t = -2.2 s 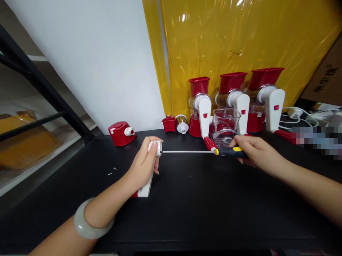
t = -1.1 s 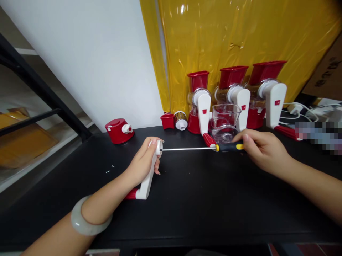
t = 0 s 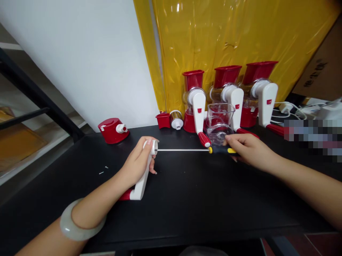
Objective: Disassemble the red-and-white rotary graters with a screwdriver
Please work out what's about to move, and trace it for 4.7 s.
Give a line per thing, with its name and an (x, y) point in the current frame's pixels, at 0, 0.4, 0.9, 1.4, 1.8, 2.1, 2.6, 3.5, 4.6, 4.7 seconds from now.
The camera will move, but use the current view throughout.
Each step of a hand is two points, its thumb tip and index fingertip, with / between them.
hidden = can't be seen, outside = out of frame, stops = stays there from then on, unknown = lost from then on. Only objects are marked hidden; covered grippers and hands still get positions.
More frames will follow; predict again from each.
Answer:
white crank handle with red grip: (144, 178) (143, 179) (148, 176) (152, 177) (149, 178) (149, 177) stops
black and yellow screwdriver: (205, 150) (205, 150) (206, 143) (211, 126) (204, 135) (204, 132) (202, 132) (205, 134) (204, 130) (204, 130)
left hand: (153, 141)/(157, 142) (154, 140)/(158, 143) (159, 138)/(161, 140) (160, 130)/(163, 136) (151, 133)/(156, 140) (156, 134)/(158, 141) stops
right hand: (223, 138)/(226, 152) (226, 139)/(229, 151) (229, 130)/(230, 137) (271, 83)/(236, 114) (238, 111)/(230, 126) (236, 112)/(231, 123) (231, 115)/(230, 115) (236, 111)/(234, 127) (235, 114)/(233, 119) (237, 112)/(235, 116)

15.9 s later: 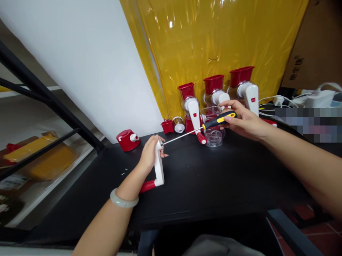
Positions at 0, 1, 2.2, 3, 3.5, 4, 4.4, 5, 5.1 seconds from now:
white crank handle with red grip: (159, 169) (159, 168) (158, 166) (153, 165) (153, 161) (155, 160) (157, 163) stops
left hand: (159, 135)/(163, 140) (161, 136)/(166, 140) (167, 154)/(165, 135) (159, 152)/(158, 136) (157, 150)/(149, 134) (159, 148)/(153, 134) (162, 147)/(159, 136) (159, 136)/(165, 139) (157, 134)/(165, 139)
right hand: (223, 118)/(220, 106) (225, 114)/(221, 105) (224, 112)/(223, 106) (217, 119)/(218, 109) (234, 115)/(225, 112) (227, 114)/(222, 110) (222, 115)/(217, 104) (219, 115)/(214, 119) (220, 115)/(214, 118)

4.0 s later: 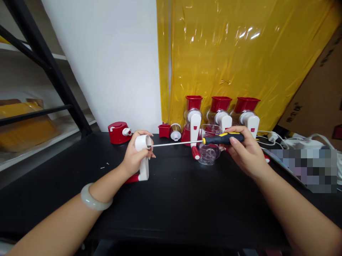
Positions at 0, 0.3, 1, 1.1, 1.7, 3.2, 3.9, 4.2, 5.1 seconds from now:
white crank handle with red grip: (144, 165) (144, 169) (144, 171) stops
left hand: (152, 154)/(150, 138) (155, 152)/(155, 140) (155, 140)/(159, 145) (154, 137)/(159, 145) (152, 136)/(158, 145) (156, 139)/(160, 148) stops
right hand: (229, 140)/(224, 133) (224, 138)/(221, 126) (220, 137)/(213, 139) (220, 138)/(213, 139) (221, 138)/(216, 136) (224, 136)/(222, 139) (227, 136)/(223, 135) (227, 135)/(220, 141) (225, 137)/(222, 134)

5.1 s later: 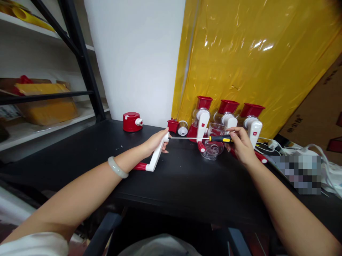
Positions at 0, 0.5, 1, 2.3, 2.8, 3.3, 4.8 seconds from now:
right hand: (230, 133)/(228, 131) (231, 132)/(226, 133) (228, 132)/(224, 136) (226, 133)/(223, 137) (226, 135)/(226, 131) (232, 132)/(225, 133) (226, 138)/(227, 130)

